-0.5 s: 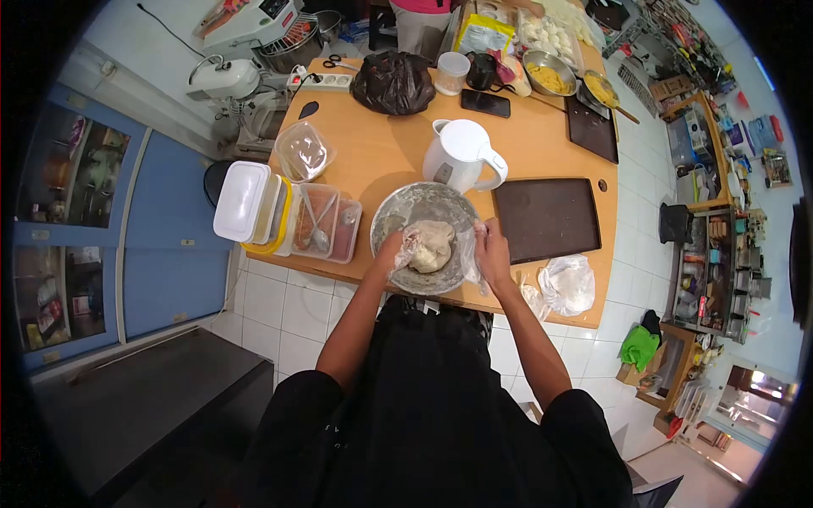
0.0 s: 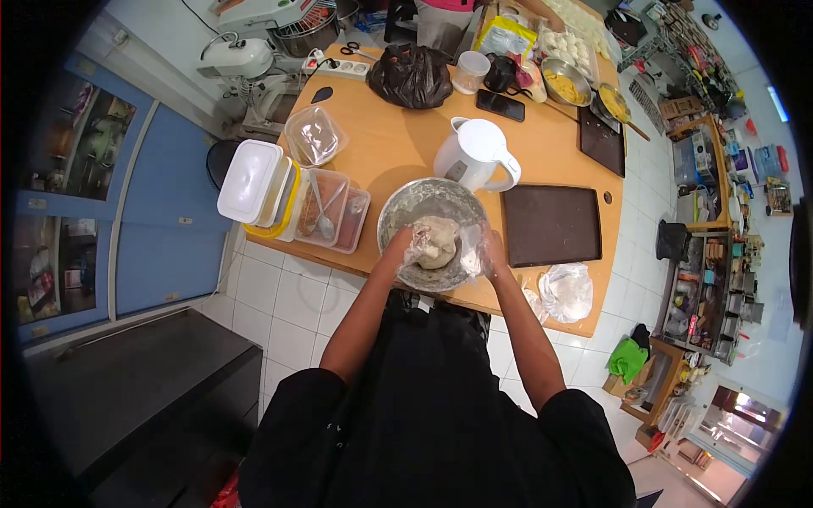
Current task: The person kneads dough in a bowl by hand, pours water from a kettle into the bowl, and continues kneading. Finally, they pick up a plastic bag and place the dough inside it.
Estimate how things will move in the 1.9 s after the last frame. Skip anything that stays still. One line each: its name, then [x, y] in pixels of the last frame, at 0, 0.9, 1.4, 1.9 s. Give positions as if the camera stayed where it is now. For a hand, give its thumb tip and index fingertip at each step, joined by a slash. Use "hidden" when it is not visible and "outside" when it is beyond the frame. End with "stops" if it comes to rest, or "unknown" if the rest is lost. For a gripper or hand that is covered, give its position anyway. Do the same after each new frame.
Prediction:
right hand: [479, 221]/[474, 231] [486, 238]/[470, 234] [469, 242]/[466, 245] [468, 232]/[472, 236]

